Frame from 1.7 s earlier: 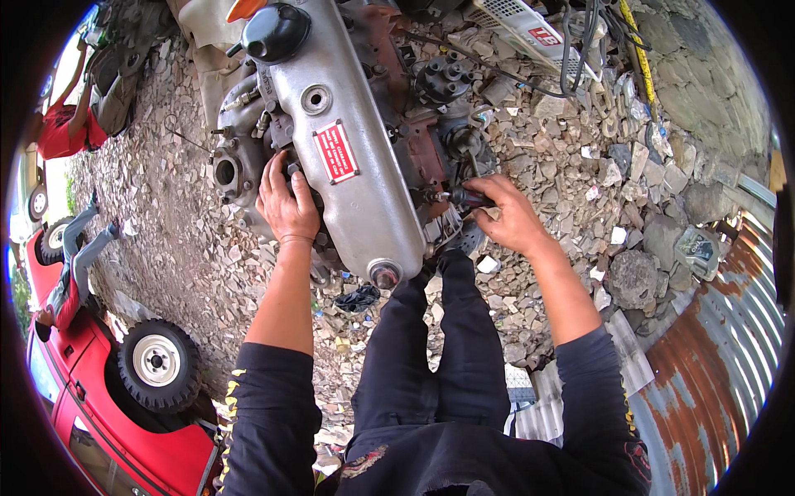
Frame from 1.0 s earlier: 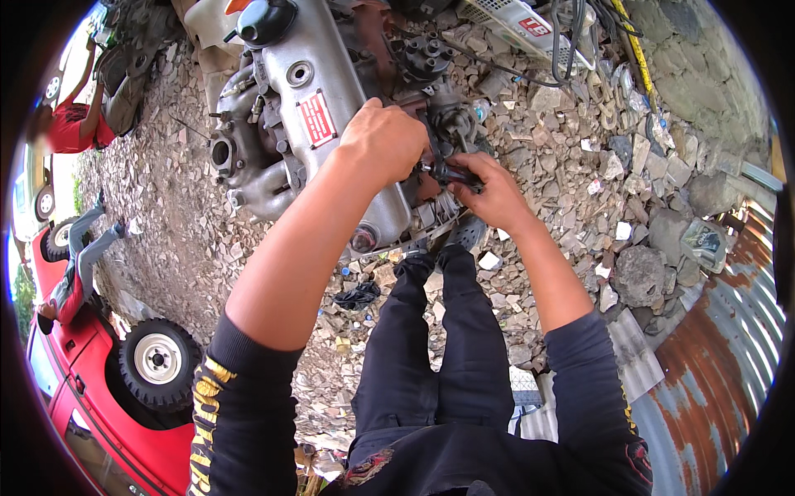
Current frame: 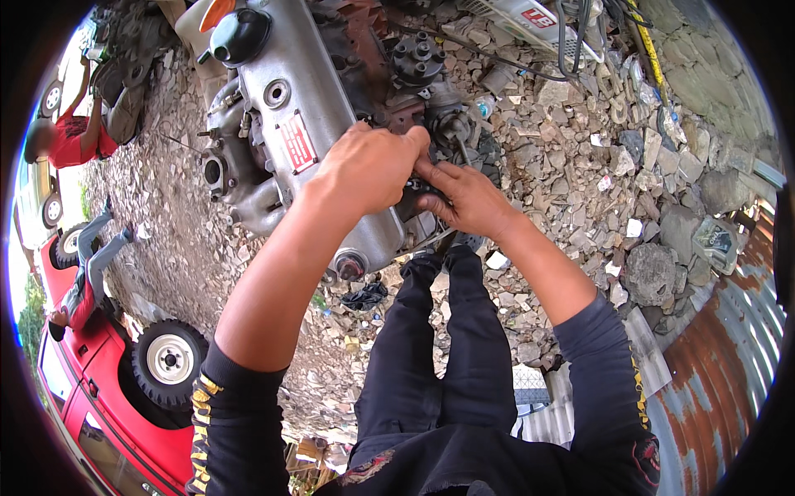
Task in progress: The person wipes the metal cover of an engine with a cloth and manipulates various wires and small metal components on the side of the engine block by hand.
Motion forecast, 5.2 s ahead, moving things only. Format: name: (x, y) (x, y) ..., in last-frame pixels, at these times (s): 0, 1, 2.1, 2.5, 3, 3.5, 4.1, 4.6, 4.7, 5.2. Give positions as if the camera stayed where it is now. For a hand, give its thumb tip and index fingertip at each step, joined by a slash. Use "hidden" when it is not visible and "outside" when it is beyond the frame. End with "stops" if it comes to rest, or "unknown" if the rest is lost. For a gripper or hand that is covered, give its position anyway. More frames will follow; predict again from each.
ratchet wrench with dark handle: (420, 185) (419, 183) (430, 189) (434, 121) (426, 118) (429, 126) stops
white and metal spark plug: (245, 125) (245, 125) (245, 125) (245, 125) (245, 125) (259, 112) (236, 111) (314, 158) (329, 158) (425, 118)
left hand: (400, 172)/(408, 157) (279, 170)/(273, 147) (283, 171)/(278, 148) (284, 172)/(277, 147) (288, 171)/(279, 149) (255, 121)/(252, 106) (240, 117)/(233, 110) (292, 163)/(302, 139) (318, 161)/(324, 135) (279, 158)/(263, 141)
right hand: (423, 199)/(416, 166) (422, 190)/(428, 175) (437, 206)/(433, 175) (434, 131)/(451, 111) (442, 130)/(439, 105) (469, 158)/(460, 135) (493, 180)/(488, 158) (368, 169)/(362, 142) (357, 174)/(351, 150) (433, 129)/(440, 126)

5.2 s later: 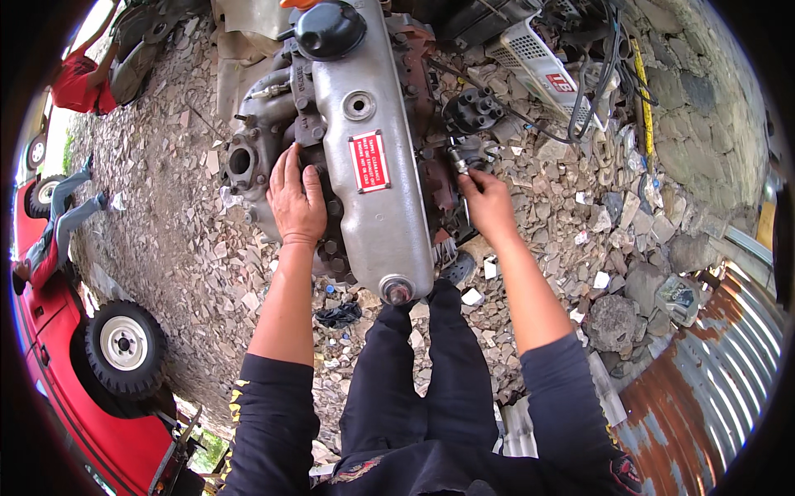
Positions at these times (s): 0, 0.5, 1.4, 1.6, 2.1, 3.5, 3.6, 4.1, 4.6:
white and metal spark plug: (458, 162) (439, 181) stops
dark grey-green cloth: hidden hidden (492, 193) (492, 193) (483, 206) (593, 181) (590, 140) (490, 35) (442, 63)
left hand: (310, 168)/(294, 145) (302, 170)/(288, 149) (272, 185)/(261, 170) (275, 184)/(264, 170) (257, 212)/(250, 192) (298, 159)/(283, 148) (300, 161)/(286, 150) (292, 170)/(281, 155) (297, 173)/(286, 156)
right hand: (462, 174)/(464, 171) (444, 198)/(443, 191) (506, 206)/(504, 206) (511, 208)/(511, 207) (491, 225)/(490, 221) (633, 189)/(614, 165) (635, 157)/(615, 133) (521, 31)/(503, 31) (425, 109)/(393, 99)

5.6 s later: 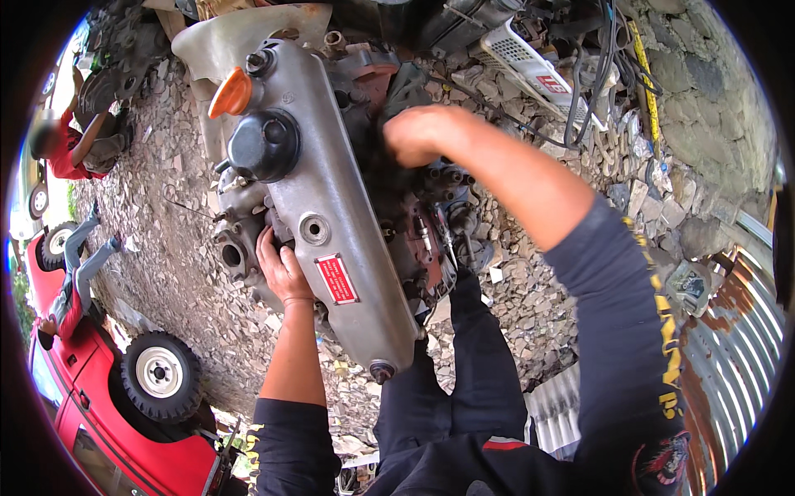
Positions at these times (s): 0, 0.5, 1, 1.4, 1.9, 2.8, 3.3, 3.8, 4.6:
dark grey-green cloth: (405, 97) (422, 98) (412, 105) (409, 100) (408, 110) (406, 110) (411, 110) (414, 103) (422, 101)
right hand: (417, 151)/(402, 151) (390, 152)/(375, 145) (391, 155)/(373, 141) (391, 150)/(396, 132) (399, 164)/(376, 159) (397, 160)/(380, 159) (396, 165)/(396, 166) (379, 163)/(376, 172) (384, 169)/(392, 173)

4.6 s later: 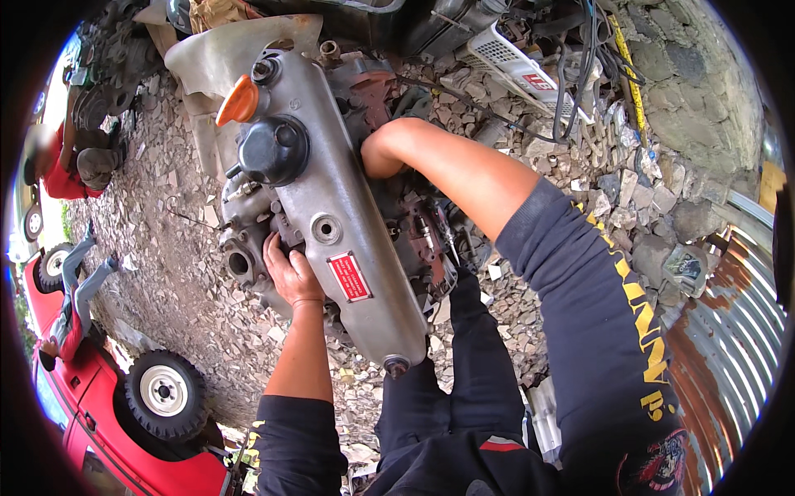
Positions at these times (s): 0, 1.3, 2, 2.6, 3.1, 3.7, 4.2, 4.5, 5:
right hand: (380, 173)/(388, 177) (403, 133)/(382, 133) (390, 169)/(370, 167) (395, 172)/(384, 173) (383, 177)/(384, 179) (387, 156)/(376, 168) (417, 143)/(400, 135) (432, 126)/(426, 114) (377, 176)/(364, 160)

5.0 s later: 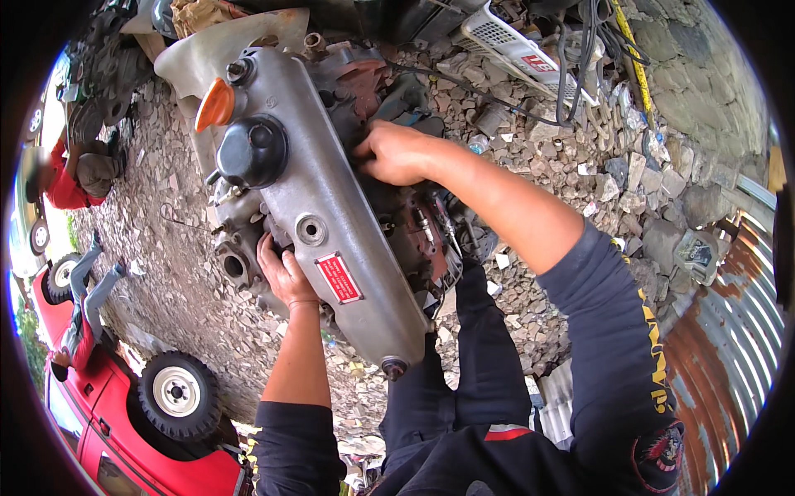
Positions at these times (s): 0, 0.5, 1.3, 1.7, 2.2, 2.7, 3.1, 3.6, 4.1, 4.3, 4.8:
dark grey-green cloth: (405, 107) (382, 109) (365, 109) (360, 115) (345, 121) (338, 128) (332, 119) (331, 124) (374, 118) (435, 127) (575, 200)
right hand: (364, 171)/(351, 155) (377, 168)/(375, 168) (381, 162)/(383, 164) (372, 160)/(363, 161) (388, 163)/(385, 162) (385, 158)/(370, 155) (381, 162)/(370, 158) (384, 159)/(378, 158) (453, 87)/(439, 80) (539, 110)/(520, 95) (681, 227)/(679, 215)

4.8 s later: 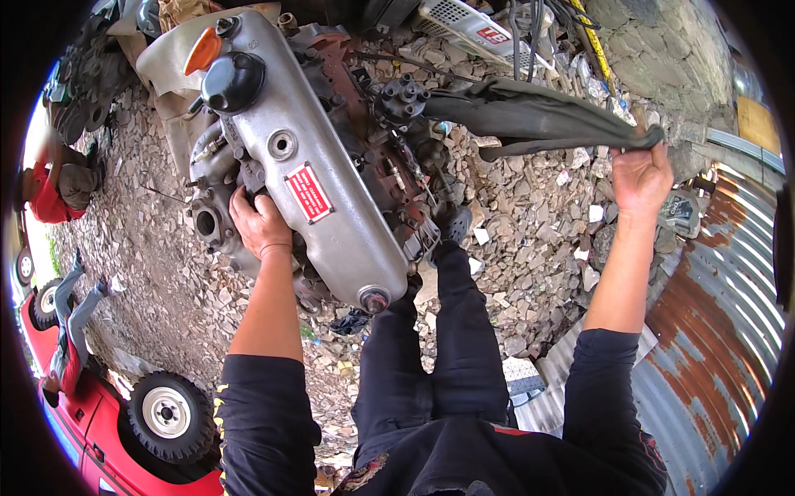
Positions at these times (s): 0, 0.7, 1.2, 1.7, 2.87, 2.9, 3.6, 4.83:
white and metal spark plug: (397, 171) (397, 171) (398, 171) (357, 81) (325, 98) stops
dark grey-green cloth: (540, 118) (452, 152) stops
right hand: (651, 137)/(646, 125) (421, 193)/(424, 185) (412, 187)/(417, 180) (381, 84)/(382, 81) (343, 102)/(342, 106) (342, 103)/(342, 107) (346, 100)/(336, 101) (344, 103)/(325, 95)

